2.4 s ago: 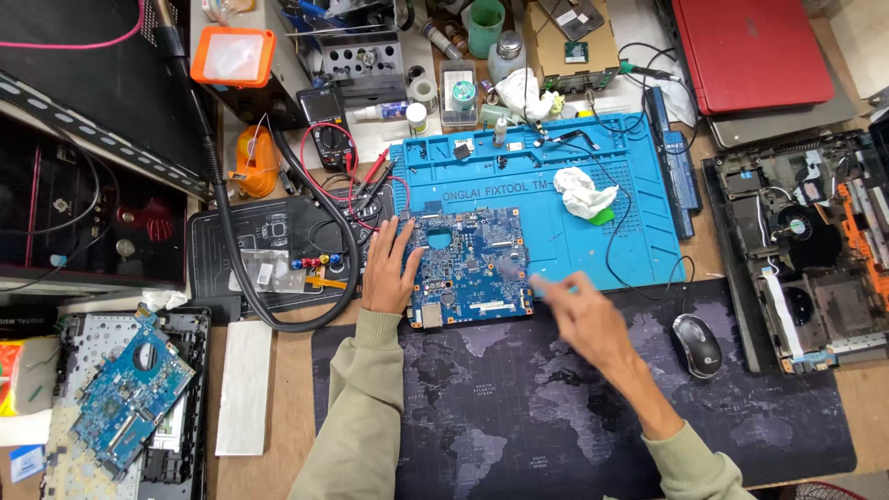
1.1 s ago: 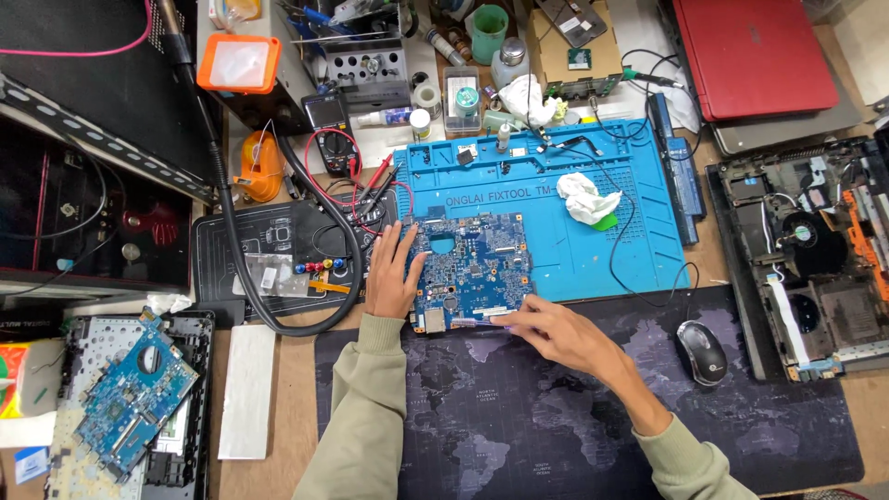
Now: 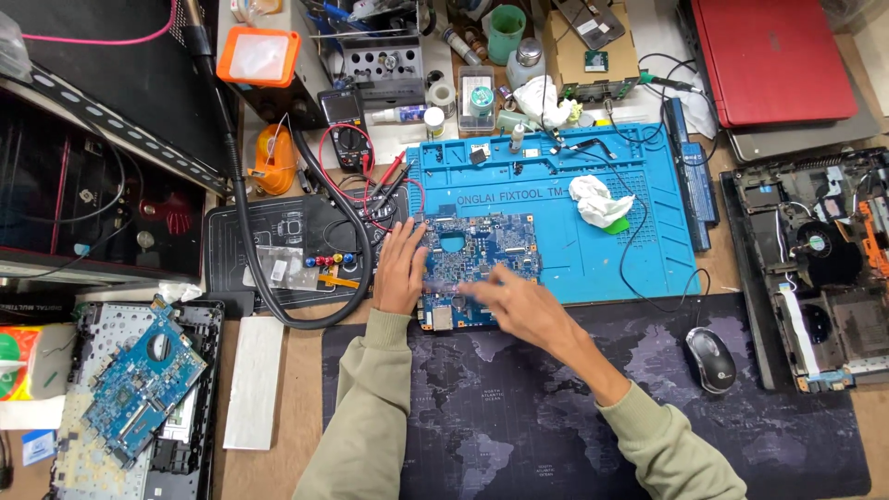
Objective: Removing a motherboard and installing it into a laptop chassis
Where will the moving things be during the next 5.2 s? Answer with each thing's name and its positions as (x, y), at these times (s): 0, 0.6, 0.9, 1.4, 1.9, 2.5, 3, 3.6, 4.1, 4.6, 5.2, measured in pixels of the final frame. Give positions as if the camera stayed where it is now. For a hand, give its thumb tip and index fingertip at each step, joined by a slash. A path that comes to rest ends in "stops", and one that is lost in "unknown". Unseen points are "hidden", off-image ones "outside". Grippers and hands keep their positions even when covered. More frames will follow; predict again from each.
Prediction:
purple toothbrush: (458, 289) (448, 278) (446, 231) (442, 251) (460, 235) (462, 234) (463, 234) (500, 238) (517, 245) (530, 251) (527, 256)
left hand: (426, 250)/(426, 226) (396, 253)/(417, 223) (393, 252)/(399, 215) (404, 246)/(398, 213) (417, 253)/(411, 219) (417, 254)/(417, 223) (419, 253)/(424, 225) (417, 253)/(430, 230) (415, 254)/(436, 235) (424, 252)/(437, 234) (425, 251)/(437, 233)
right hand: (486, 295)/(460, 290) (475, 277)/(456, 277) (470, 236)/(452, 233) (468, 257)/(444, 253) (483, 249)/(464, 240) (482, 252)/(466, 241) (481, 252)/(465, 240) (520, 264)/(504, 247) (535, 273)/(521, 254) (548, 280)/(529, 259) (554, 283)/(533, 264)

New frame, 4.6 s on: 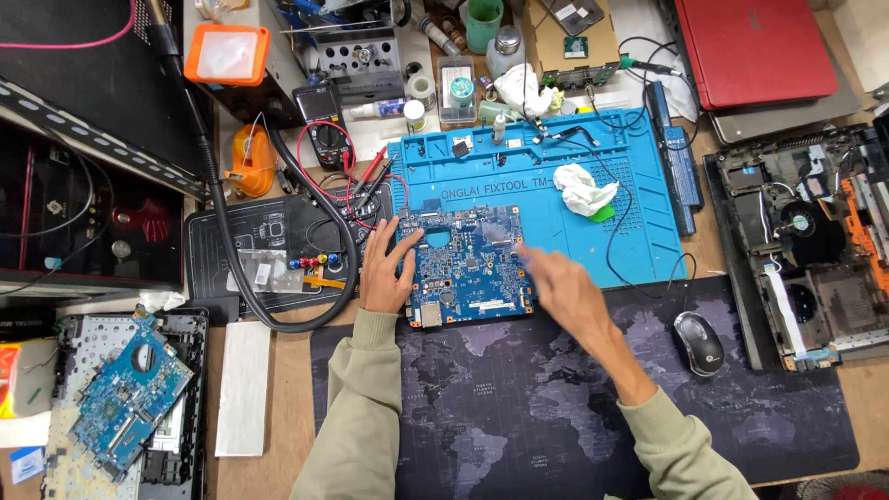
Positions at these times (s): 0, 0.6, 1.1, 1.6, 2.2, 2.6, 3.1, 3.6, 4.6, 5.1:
purple toothbrush: (515, 246) (512, 251) (544, 248) (540, 273) (542, 295) (554, 291) (543, 265) (509, 304) (492, 278) (475, 281)
right hand: (534, 274)/(515, 253) (540, 277)/(519, 259) (569, 258)/(557, 246) (567, 277)/(554, 271) (560, 293)/(548, 291) (561, 289)/(548, 287) (572, 272)/(558, 266) (534, 307)/(518, 303) (517, 290)/(501, 284) (499, 298)/(485, 292)

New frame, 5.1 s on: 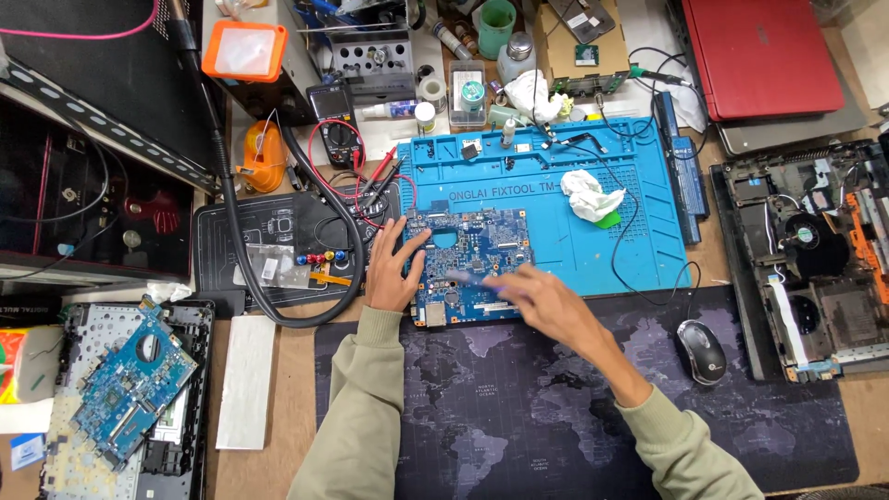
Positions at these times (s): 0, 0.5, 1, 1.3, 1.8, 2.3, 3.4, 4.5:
purple toothbrush: (482, 281) (452, 299) (456, 281) (457, 294) (477, 268) (483, 268) (489, 275) (477, 275)
left hand: (421, 250)/(430, 231) (421, 251)/(430, 232) (420, 250)/(429, 232) (411, 247)/(429, 230) (408, 247)/(429, 230) (409, 247)/(430, 230) (416, 251)/(428, 234) (445, 269)/(443, 264)
right hand: (505, 297)/(492, 291) (472, 306)/(460, 302) (481, 289)/(468, 291) (485, 299)/(473, 302) (499, 281)/(485, 276) (508, 284)/(495, 278) (508, 292)/(495, 280) (607, 394)/(613, 352)

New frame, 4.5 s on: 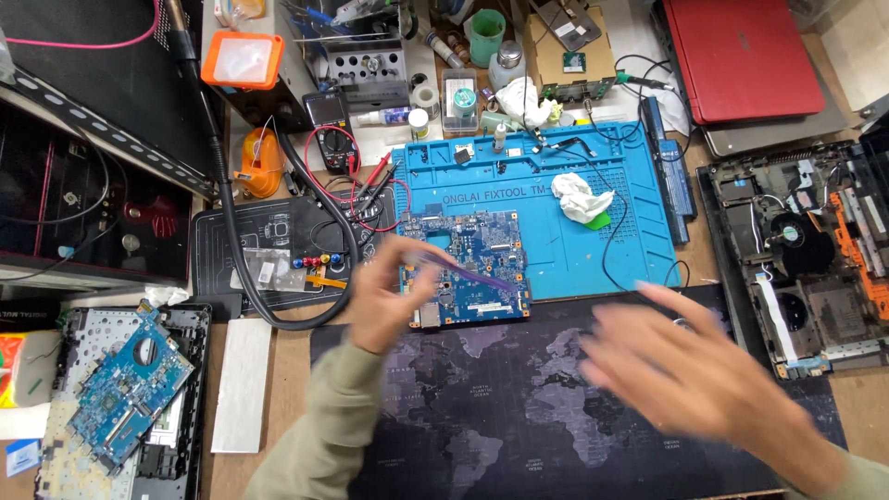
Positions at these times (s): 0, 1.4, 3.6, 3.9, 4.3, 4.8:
purple toothbrush: (465, 272) (298, 25) hidden hidden hidden hidden
left hand: (434, 267)/(432, 262) (262, 9)/(265, 7) (294, 87)/(312, 69) (333, 205)/(346, 194) (367, 254)/(381, 243) (376, 252)/(392, 245)

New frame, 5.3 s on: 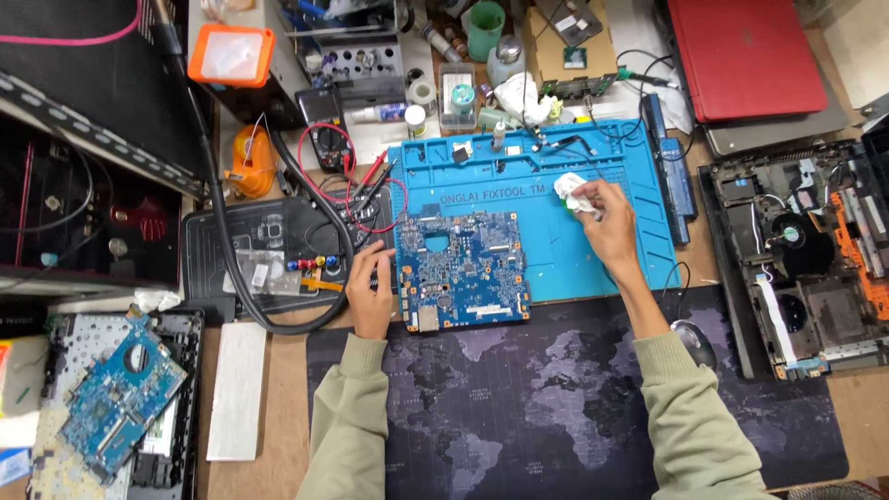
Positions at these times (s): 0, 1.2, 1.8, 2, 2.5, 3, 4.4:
blue laptop motherboard: (463, 271) (461, 273) (468, 272) (481, 274) (645, 252) (801, 238) (809, 227)
left hand: (380, 257)/(395, 250) (394, 263)/(400, 264) (412, 285)/(400, 262) (417, 282)/(408, 259) (529, 265)/(552, 242) (591, 252)/(620, 242) (515, 253)/(532, 242)
right hand: (575, 211)/(574, 192) (515, 282)/(522, 259) (536, 275)/(537, 257) (558, 283)/(556, 258) (710, 295)/(720, 270) (819, 311)/(849, 316) (671, 272)/(672, 275)

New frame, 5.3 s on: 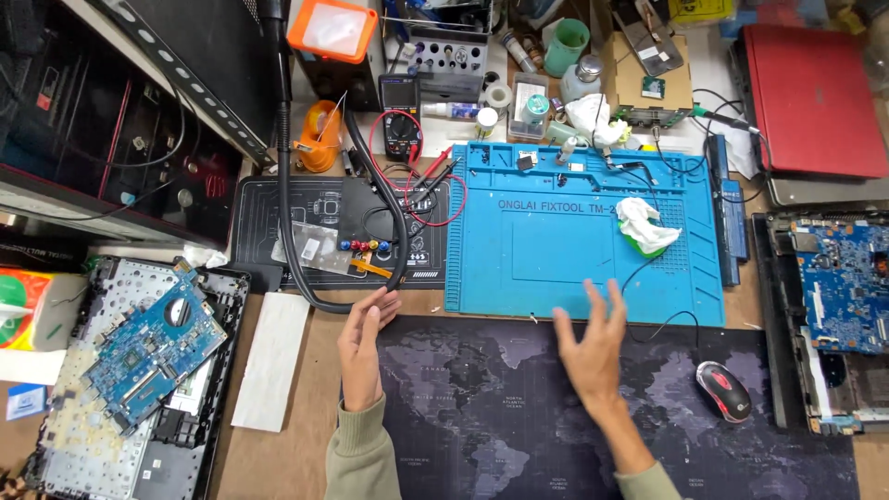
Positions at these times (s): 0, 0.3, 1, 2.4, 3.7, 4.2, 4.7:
left hand: (375, 308)/(385, 288) (377, 308)/(389, 289) (393, 305)/(404, 287) (470, 300)/(481, 288) (419, 293)/(432, 281) (152, 385)/(156, 366) (105, 445)/(95, 439)
right hand: (558, 312)/(585, 284) (645, 278)/(671, 262) (692, 337)/(709, 321) (704, 380)/(749, 369) unknown

